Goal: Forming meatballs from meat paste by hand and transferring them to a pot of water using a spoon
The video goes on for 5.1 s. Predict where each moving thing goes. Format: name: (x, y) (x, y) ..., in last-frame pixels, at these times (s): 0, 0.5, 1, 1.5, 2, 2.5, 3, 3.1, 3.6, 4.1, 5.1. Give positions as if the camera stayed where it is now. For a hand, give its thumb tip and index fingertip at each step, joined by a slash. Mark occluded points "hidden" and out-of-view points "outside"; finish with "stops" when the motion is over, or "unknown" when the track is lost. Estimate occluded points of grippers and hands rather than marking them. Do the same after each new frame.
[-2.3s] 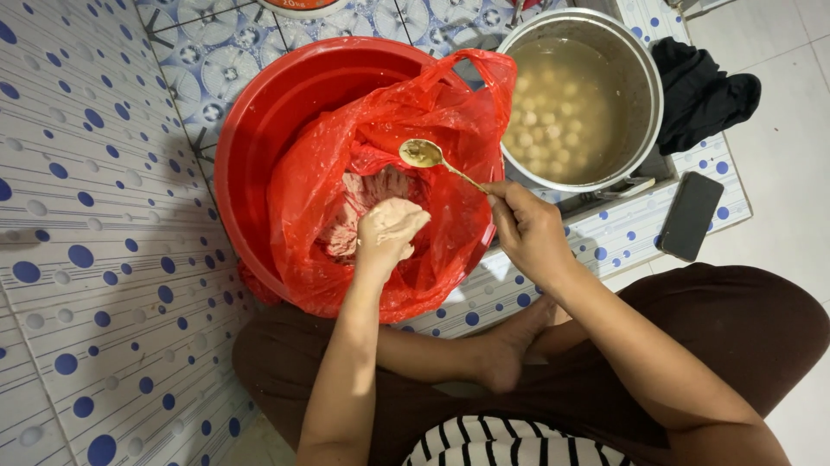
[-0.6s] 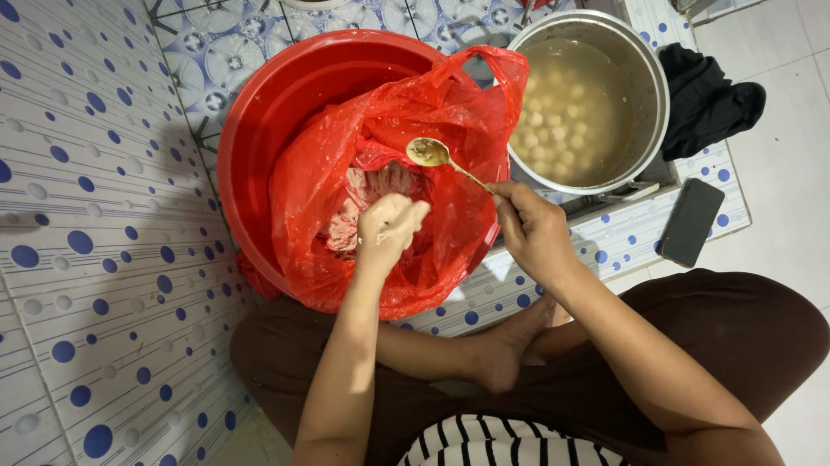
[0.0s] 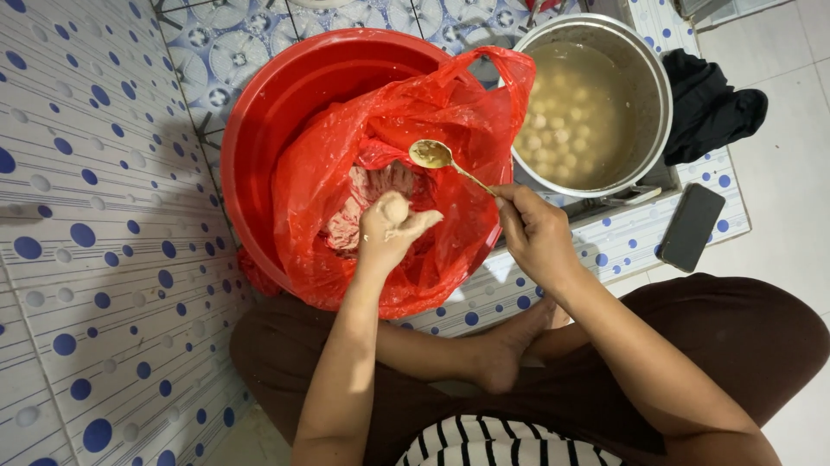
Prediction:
gold metal spoon: (458, 168) (445, 190) (434, 209) (433, 220) (582, 95) (549, 106) (603, 55) (585, 65) (442, 213) (443, 238) (430, 248)
handful of pink meat paste: (392, 223) (402, 212) (397, 228) (388, 226) (388, 210) (387, 207) (388, 203) (390, 201) (390, 192) (389, 200) (397, 240)
pale round meatball: (393, 207) (403, 207) (398, 212) (405, 213) (567, 72) hidden hidden hidden hidden hidden hidden
left hand: (429, 219)/(411, 213) (436, 220)/(425, 209) (426, 214)/(420, 220) (403, 209)/(402, 219) (406, 203)/(400, 213) (406, 200)/(399, 215) (410, 195)/(399, 212) (414, 192)/(401, 210) (408, 198)/(398, 179) (408, 192)/(395, 180) (405, 188)/(394, 227)
right hand: (500, 200)/(487, 191) (492, 222)/(478, 209) (476, 240)/(463, 230) (476, 241)/(462, 241) (604, 146)/(601, 138) (567, 129)/(562, 126) (607, 108)/(600, 98) (592, 127)/(583, 121) (475, 250)/(464, 241) (484, 263)/(471, 258) (479, 276)/(462, 264)

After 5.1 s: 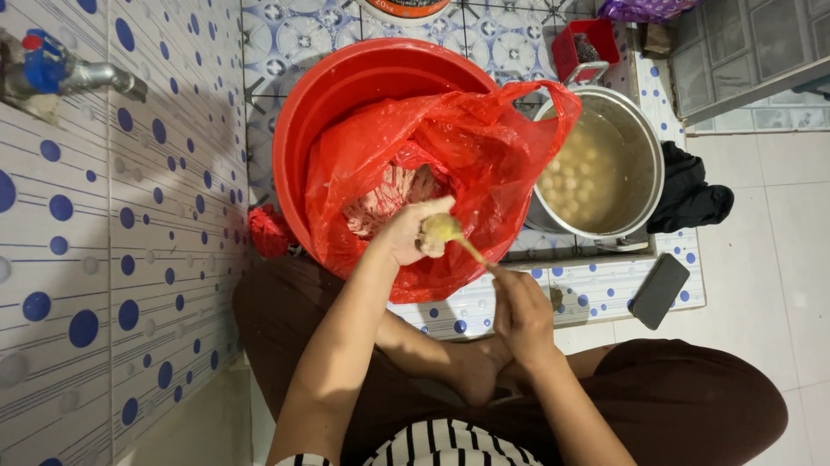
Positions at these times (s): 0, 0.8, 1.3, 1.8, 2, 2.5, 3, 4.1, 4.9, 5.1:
gold metal spoon: (464, 243) (461, 237) (443, 242) (454, 239) (465, 236) (446, 249) (436, 242) (438, 240) (451, 251) (454, 239)
handful of pink meat paste: (427, 234) (418, 222) (408, 216) (426, 223) (420, 217) (405, 216) (405, 211) (415, 208) (427, 215) (425, 214)
left hand: (447, 190)/(428, 222) (424, 182)/(409, 211) (407, 174)/(405, 199) (427, 189)/(444, 206) (423, 186)/(434, 194) (399, 171)/(394, 202) (387, 172)/(394, 201) (411, 186)/(422, 181) (391, 179)/(434, 189) (406, 189)/(431, 193)
right hand: (501, 278)/(491, 263) (480, 277)/(472, 264) (464, 287)/(459, 266) (480, 270)/(471, 256) (502, 271)/(488, 254) (468, 285)/(459, 274) (457, 285)/(451, 263) (480, 279)/(463, 259) (477, 295)/(471, 270) (477, 278)/(471, 253)

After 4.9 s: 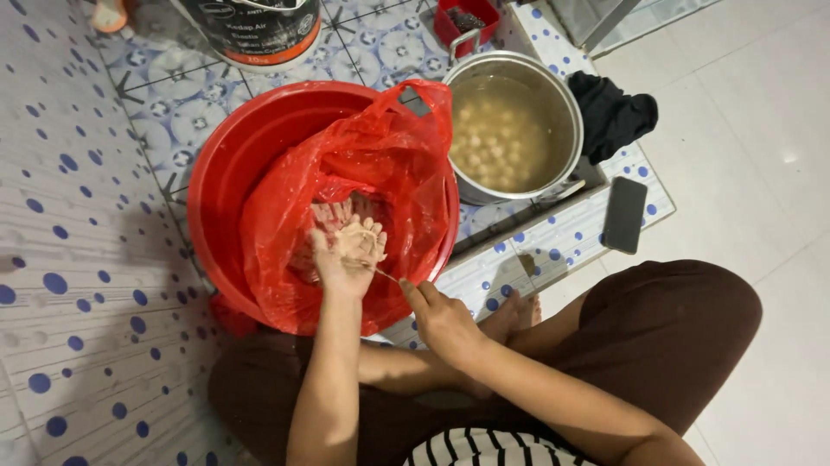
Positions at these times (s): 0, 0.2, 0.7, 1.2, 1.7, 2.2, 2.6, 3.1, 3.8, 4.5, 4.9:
gold metal spoon: (380, 272) (380, 259) (397, 225) (406, 217) (410, 217) (411, 218) (410, 220) (410, 221) (399, 228) (391, 222) (380, 230)
handful of pink meat paste: (357, 242) (357, 241) (330, 244) (342, 254) (346, 243) (345, 257) (350, 247) (348, 260) (350, 250) (349, 249) (347, 258)
left hand: (306, 225)/(352, 216) (328, 227)/(354, 219) (323, 214)/(325, 217) (372, 236)/(357, 244) (370, 232)/(363, 231) (375, 241)/(361, 251) (378, 240)/(370, 234) (375, 241)/(364, 252) (382, 243)/(372, 237) (379, 239)/(369, 239) (379, 244)/(367, 251)
right hand: (421, 302)/(406, 282) (418, 284)/(401, 265) (436, 253)/(421, 239) (442, 244)/(427, 232) (444, 244)/(430, 233) (444, 245)/(429, 233) (445, 245)/(430, 234) (444, 247)/(430, 235) (434, 255)/(417, 241) (430, 250)/(413, 237) (422, 259)/(404, 245)

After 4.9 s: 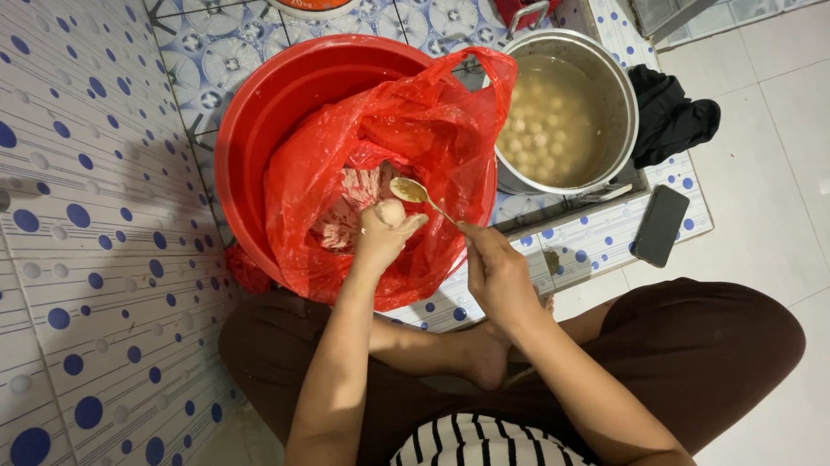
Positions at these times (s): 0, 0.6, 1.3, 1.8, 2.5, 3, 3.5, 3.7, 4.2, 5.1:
gold metal spoon: (433, 206) (423, 224) (645, 165) (572, 101) (589, 64) (666, 85) (650, 88) (639, 91) (635, 93) (710, 103)
handful of pink meat paste: (386, 227) (380, 227) (375, 224) (359, 216) (372, 220) hidden hidden hidden hidden hidden
pale round meatball: (390, 212) (394, 213) (620, 143) (554, 90) hidden hidden hidden hidden hidden hidden
left hand: (422, 218)/(408, 223) (395, 215)/(397, 220) (396, 216)/(386, 223) (379, 212)/(371, 221) (398, 216)/(382, 221) (383, 199)/(371, 193) (337, 135)/(349, 143) (331, 125)/(334, 120) (350, 116)/(352, 111) (363, 158)/(352, 147)
right hand: (472, 243)/(456, 225) (457, 258)/(445, 247) (699, 207)/(678, 197) (593, 117)/(587, 114) (602, 97)/(598, 90) (674, 148)/(661, 132) (663, 141)/(647, 129) (654, 141)/(639, 129) (652, 140)/(637, 135) unknown

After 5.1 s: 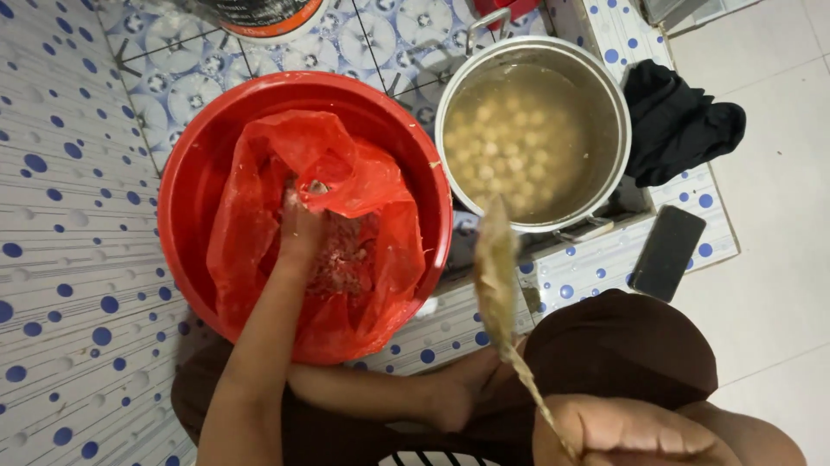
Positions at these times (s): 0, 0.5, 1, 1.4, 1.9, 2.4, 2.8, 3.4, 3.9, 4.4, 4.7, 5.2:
gold metal spoon: (668, 154) (728, 158) (648, 104) (627, 129) (635, 136) (643, 126) (624, 128) (614, 126) (564, 154) (393, 231) (383, 232) (356, 259)
handful of pink meat paste: hidden hidden (304, 210) (305, 243) (305, 261) (303, 259) (309, 261) (313, 264) (311, 261) (315, 277) (324, 256) (320, 272)
left hand: (334, 191)/(323, 180) (311, 185)/(307, 182) (310, 248)/(311, 219) (286, 229)/(303, 245) (269, 231)/(308, 223) (315, 243)/(298, 229) (298, 237)/(317, 246) (340, 254)/(324, 248) (329, 248)/(327, 260) (345, 257)/(331, 263) (330, 230)/(333, 234) (354, 259)/(342, 259)

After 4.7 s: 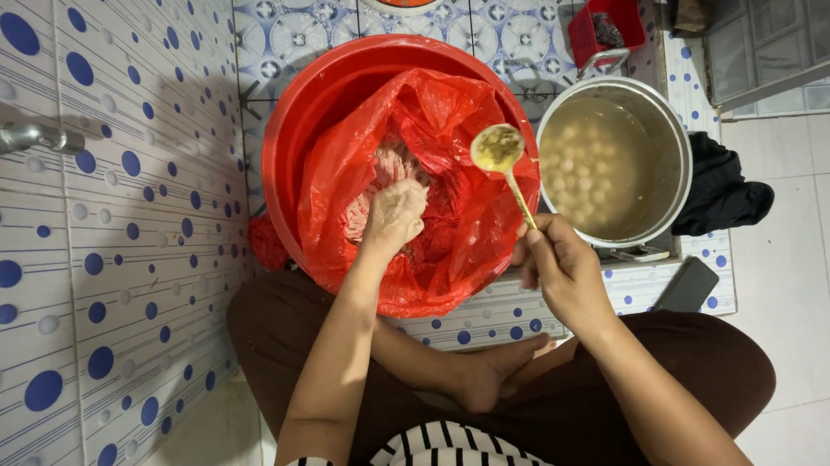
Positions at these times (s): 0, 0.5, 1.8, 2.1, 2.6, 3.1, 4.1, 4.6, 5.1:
gold metal spoon: (512, 181) (481, 199) (458, 205) (457, 217) (558, 191) (682, 208) (737, 280) (722, 281) outside
handful of pink meat paste: (402, 206) (409, 214) (412, 219) (411, 218) (416, 205) (411, 204) (385, 207) (400, 204) (398, 214)
pale round meatball: (408, 204) (414, 204) (418, 201) (430, 206) (532, 164) (663, 190) hidden hidden hidden
left hand: (416, 184)/(417, 189) (445, 211)/(433, 208) (454, 209)/(433, 215) (436, 210)/(428, 211) (435, 202)/(427, 205) (429, 212)/(421, 197) (405, 215)/(392, 202) (390, 174)/(391, 182) (403, 195)/(403, 186)
right hand: (534, 233)/(516, 234) (518, 237)/(502, 233) (494, 248)/(488, 237) (487, 251)/(479, 249) (608, 239)/(587, 240) (701, 232)/(692, 229) (719, 306)/(721, 307) (706, 311)/(706, 308) (821, 277)/(801, 271)

